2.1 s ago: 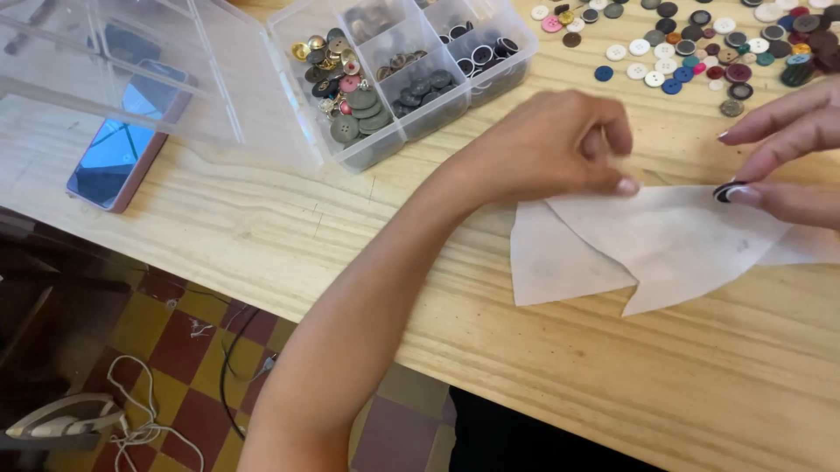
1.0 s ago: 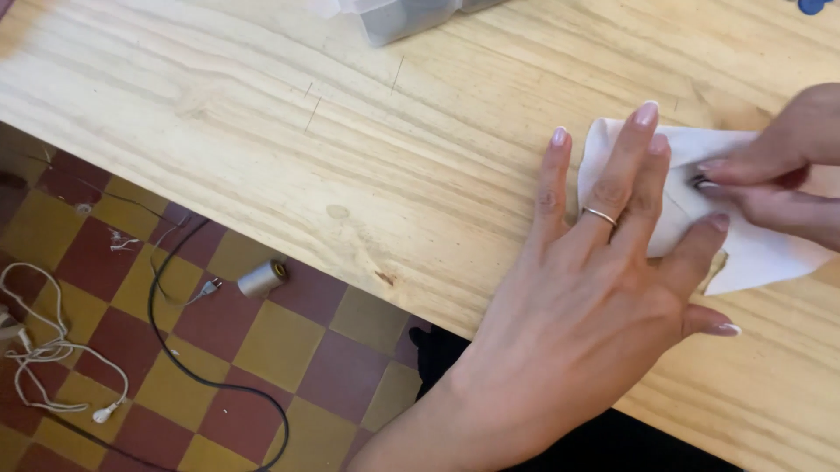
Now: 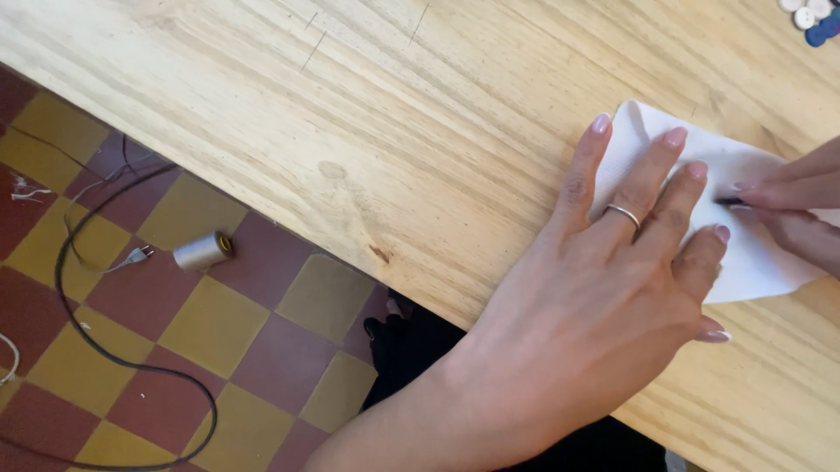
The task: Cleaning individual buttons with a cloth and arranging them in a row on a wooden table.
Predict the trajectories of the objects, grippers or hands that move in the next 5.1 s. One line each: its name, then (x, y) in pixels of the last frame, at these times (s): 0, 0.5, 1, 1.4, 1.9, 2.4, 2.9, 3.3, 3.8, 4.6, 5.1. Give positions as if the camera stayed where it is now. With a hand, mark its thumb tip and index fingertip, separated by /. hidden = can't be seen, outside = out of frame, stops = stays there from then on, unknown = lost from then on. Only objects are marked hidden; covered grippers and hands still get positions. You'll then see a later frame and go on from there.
white cloth: (719, 216) (705, 221) (708, 214) (703, 223) stops
black button with white rim: (730, 201) (702, 202) (718, 196) (698, 210) (716, 209) (718, 209) (724, 214) (710, 210) (704, 214) (702, 210) (704, 207)
left hand: (721, 332)/(708, 227) (718, 339)/(713, 226) (716, 336)/(705, 230) (717, 342)/(705, 238) (715, 341)/(701, 240) (719, 346)/(717, 237) (717, 344)/(706, 239) (718, 343)/(701, 245) (718, 339)/(716, 234) (716, 338)/(709, 243) (709, 338)/(708, 234)
right hand: (748, 212)/(732, 202) (724, 204)/(691, 184) (741, 206)/(735, 192) (723, 213)/(708, 201) (742, 217)/(710, 188) (745, 216)/(730, 199) (738, 218)/(724, 201) (731, 219)/(715, 211) (750, 188)/(704, 210) (718, 212)/(707, 204) (763, 197)/(716, 198)

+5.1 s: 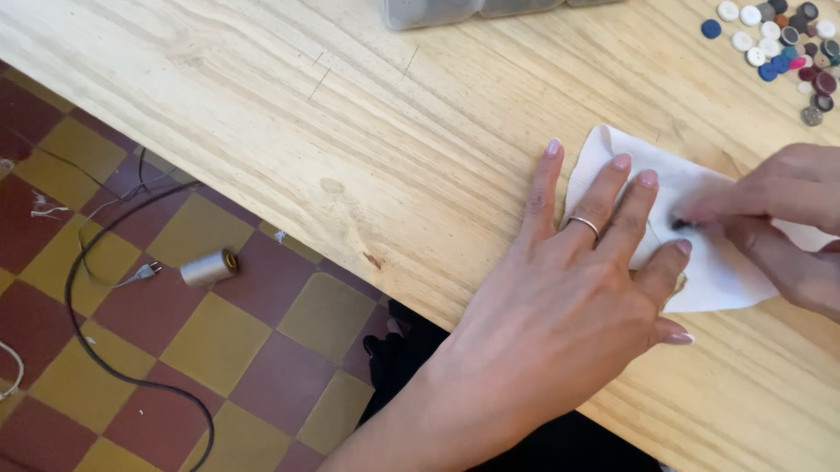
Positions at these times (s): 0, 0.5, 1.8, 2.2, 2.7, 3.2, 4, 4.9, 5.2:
white cloth: (676, 233) (671, 231) (686, 260) (753, 244) (713, 232) (705, 237) (699, 233) (690, 255) (690, 255)
black button with white rim: (681, 223) (672, 228) (693, 219) (673, 213) (651, 207) (613, 205) (630, 187) (753, 233) (729, 233)
left hand: (680, 340)/(675, 244) (687, 339)/(679, 246) (656, 203)/(677, 220) (627, 168)/(627, 191) (653, 206)/(642, 161) (606, 212)/(614, 167) (624, 192)/(641, 123) (731, 221)/(703, 162) (736, 165)/(694, 117)
right hand: (734, 214)/(690, 214) (704, 235)/(673, 214) (706, 254)/(692, 208) (736, 301)/(735, 249) (698, 300)/(701, 244) (700, 309)/(694, 261) (703, 309)/(698, 254) (739, 247)/(764, 195) (716, 242)/(726, 228)

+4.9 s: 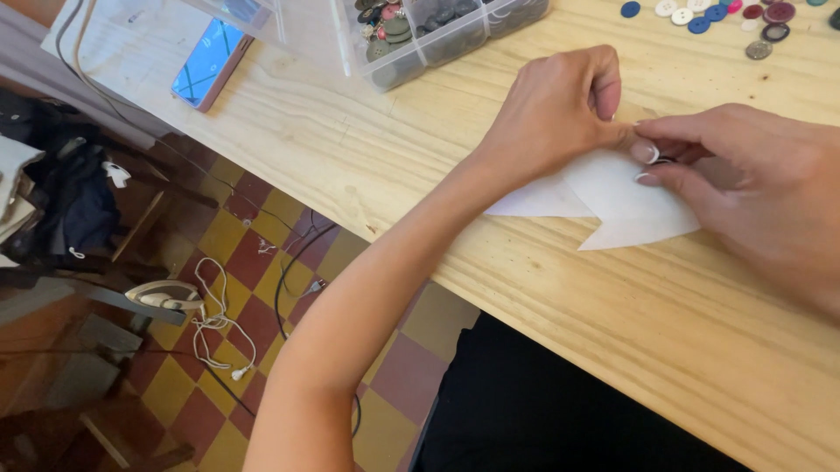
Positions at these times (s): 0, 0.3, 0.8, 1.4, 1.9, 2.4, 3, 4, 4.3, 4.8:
white cloth: (623, 197) (623, 197) (602, 201) (592, 209) (592, 202) (593, 203) (607, 198) (635, 200) (637, 202) (616, 219)
black button with white rim: (659, 160) (641, 165) (615, 172) (598, 175) (597, 185) (595, 198) (610, 213) outside outside outside
left hand: (648, 154)/(598, 111) (637, 107)/(574, 80) (622, 146)/(576, 125) (628, 154)/(575, 126) (632, 150)/(579, 123) (639, 150)/(580, 122) (625, 152)/(577, 129) (617, 152)/(571, 134) (613, 158)/(600, 116) (566, 192)/(562, 170)
right hand: (646, 175)/(642, 126) (626, 174)/(625, 160) (665, 206)/(626, 175) (667, 188)/(601, 180) (655, 194)/(598, 193) (648, 213)/(598, 206) (681, 227)/(618, 212) outside outside outside

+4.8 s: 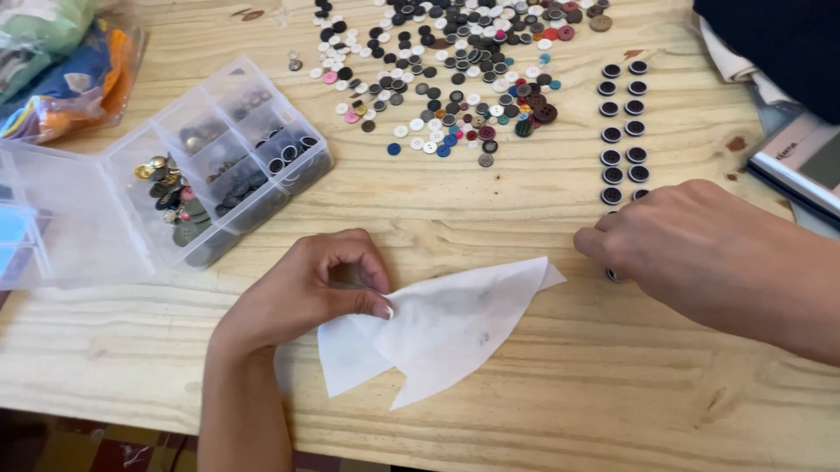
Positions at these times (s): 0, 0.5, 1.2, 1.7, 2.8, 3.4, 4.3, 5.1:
white cloth: (440, 325) (421, 311) (466, 284) (435, 258) (423, 257) (408, 265) (408, 265) (422, 257)
left hand: (394, 313)/(382, 297) (384, 269)/(379, 263) (403, 282)/(370, 254) (377, 272)/(384, 246) (368, 262)/(386, 241) stops
right hand: (656, 255)/(635, 270) (517, 278)/(480, 217) (522, 233)/(511, 243) (505, 187)/(503, 204) (528, 25)/(508, 34) (471, 54)/(410, 54) (412, 77)/(339, 62) outside

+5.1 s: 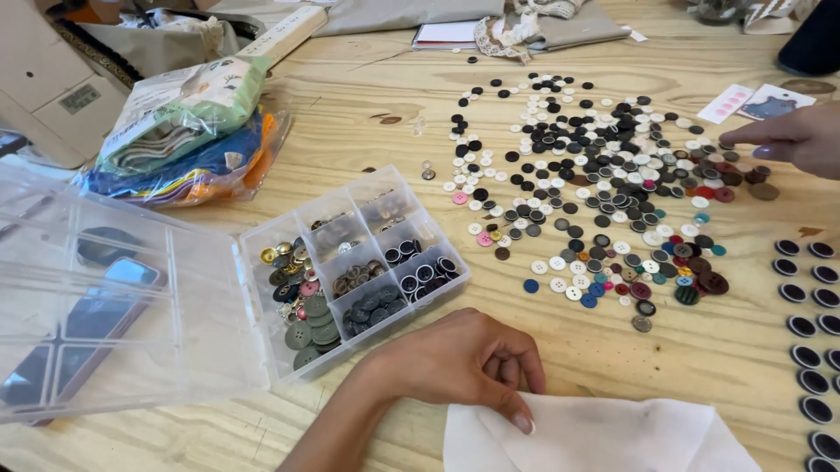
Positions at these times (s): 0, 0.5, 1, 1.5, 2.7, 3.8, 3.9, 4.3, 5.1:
white cloth: (597, 439) (599, 421) (575, 410) (548, 410) (525, 458) outside outside outside outside
black button with white rim: hidden hidden hidden hidden (551, 433) (564, 452) hidden hidden hidden
left hand: (528, 429)/(536, 396) (530, 420)/(536, 390) (526, 420)/(537, 391) (522, 423)/(537, 398) (518, 403)/(526, 385) (559, 444)/(551, 423) (574, 462)/(572, 439) outside outside
right hand: (759, 147)/(720, 136) (765, 160)/(733, 162) (692, 130)/(661, 126) (595, 149)/(536, 147) (596, 453)/(565, 433) outside/(593, 435) outside/(597, 440) outside outside

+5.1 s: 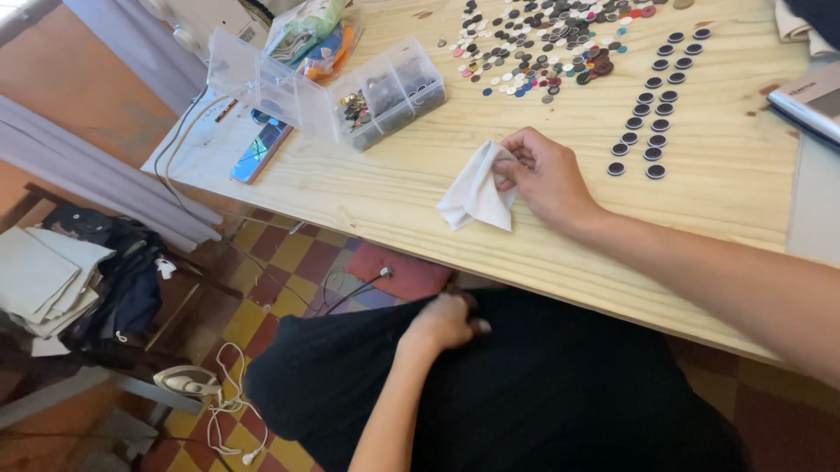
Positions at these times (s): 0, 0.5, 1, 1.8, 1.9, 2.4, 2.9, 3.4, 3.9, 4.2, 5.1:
white cloth: (478, 191) (466, 181) (525, 147) (574, 91) (577, 90) (573, 92) (560, 96) (551, 95) stops
left hand: (483, 321)/(471, 310) (499, 340)/(480, 343) (485, 203)/(490, 197) (558, 68)/(565, 62) (560, 69)/(566, 61) (564, 68)/(571, 65) (564, 72)/(564, 70) (558, 63)/(554, 63) (556, 65)/(559, 66) (555, 68)/(554, 71) (552, 64)/(549, 66)
right hand: (496, 162)/(496, 151) (483, 156)/(479, 149) (547, 112)/(525, 114) (585, 60)/(576, 49) (580, 66)/(577, 56) (582, 54)/(571, 58) (566, 57)/(548, 54) (565, 59)/(545, 49) (565, 62)/(545, 48) (562, 66)/(540, 50) (561, 66)/(539, 44)

